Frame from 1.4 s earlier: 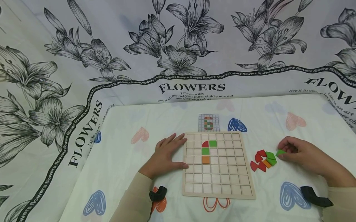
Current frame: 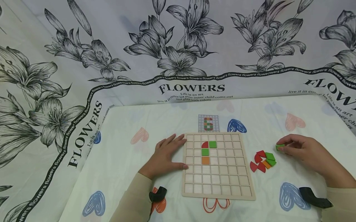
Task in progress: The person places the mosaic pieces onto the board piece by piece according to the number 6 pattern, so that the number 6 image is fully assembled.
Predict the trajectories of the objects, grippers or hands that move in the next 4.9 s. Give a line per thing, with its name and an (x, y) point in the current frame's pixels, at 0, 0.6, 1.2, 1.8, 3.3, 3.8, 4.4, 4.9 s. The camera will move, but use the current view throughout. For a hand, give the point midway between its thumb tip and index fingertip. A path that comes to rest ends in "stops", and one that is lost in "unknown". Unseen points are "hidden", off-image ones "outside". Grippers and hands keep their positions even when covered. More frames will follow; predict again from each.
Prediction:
green square mosaic tile: (280, 147) (277, 147) (272, 146) (268, 146) (249, 154) (241, 158) (234, 162) (224, 167)
right hand: (275, 147) (275, 147) (270, 145) (266, 146) (249, 152) (240, 156) (232, 162) (222, 167)

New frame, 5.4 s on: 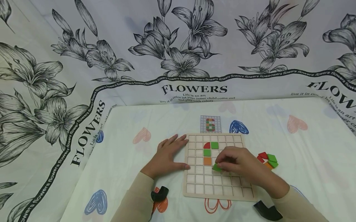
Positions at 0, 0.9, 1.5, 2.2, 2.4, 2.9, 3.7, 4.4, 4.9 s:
green square mosaic tile: (217, 168) (206, 175) (206, 173) (208, 171) stops
right hand: (213, 167) (202, 172) (202, 175) (204, 174) (204, 173) (203, 172) (207, 158) (217, 148) (225, 141)

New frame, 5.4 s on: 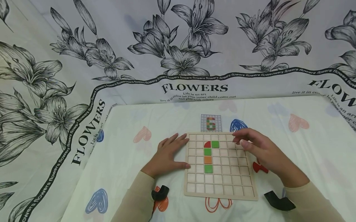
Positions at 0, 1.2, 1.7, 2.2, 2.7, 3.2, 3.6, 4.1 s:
red quarter-circle mosaic tile: (264, 155) (264, 155) (264, 155) (264, 153) (265, 152) (267, 151) (269, 148) (269, 147)
right hand: (234, 139) (268, 138) (265, 143) (260, 151) (262, 153) (264, 153) (263, 149) (265, 146)

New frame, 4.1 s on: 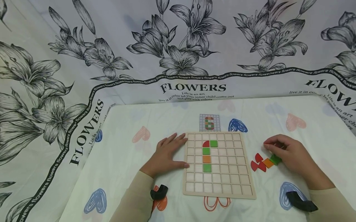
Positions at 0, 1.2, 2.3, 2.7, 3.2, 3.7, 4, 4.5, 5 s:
red quarter-circle mosaic tile: (266, 146) (257, 148) (243, 158) (238, 162) (234, 166) (227, 168) (224, 171) (218, 173) (208, 174)
right hand: (262, 145) (253, 149) (240, 159) (235, 163) (229, 166) (225, 168) (222, 169) (215, 172) (205, 173)

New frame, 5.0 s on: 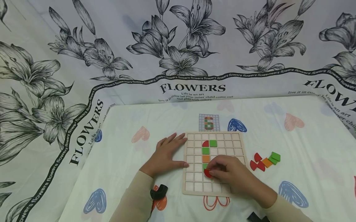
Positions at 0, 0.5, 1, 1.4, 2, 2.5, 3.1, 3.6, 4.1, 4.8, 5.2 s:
right hand: (205, 173) (203, 176) (203, 176) (202, 179) (201, 178) (202, 174) (206, 166) (212, 159) (219, 152) (231, 146) (243, 142)

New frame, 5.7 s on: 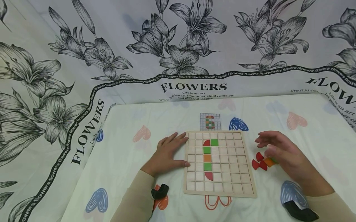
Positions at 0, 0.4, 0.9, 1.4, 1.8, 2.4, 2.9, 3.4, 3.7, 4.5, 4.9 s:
green square mosaic tile: (278, 155) (278, 155) (278, 155) (279, 155) (280, 155) (282, 155) (283, 152) (283, 150) (283, 149) (280, 150) (278, 152)
right hand: (262, 142) (276, 141) (276, 146) (274, 153) (275, 155) (277, 153) (279, 151) (280, 151) (281, 150) (279, 149) (277, 149)

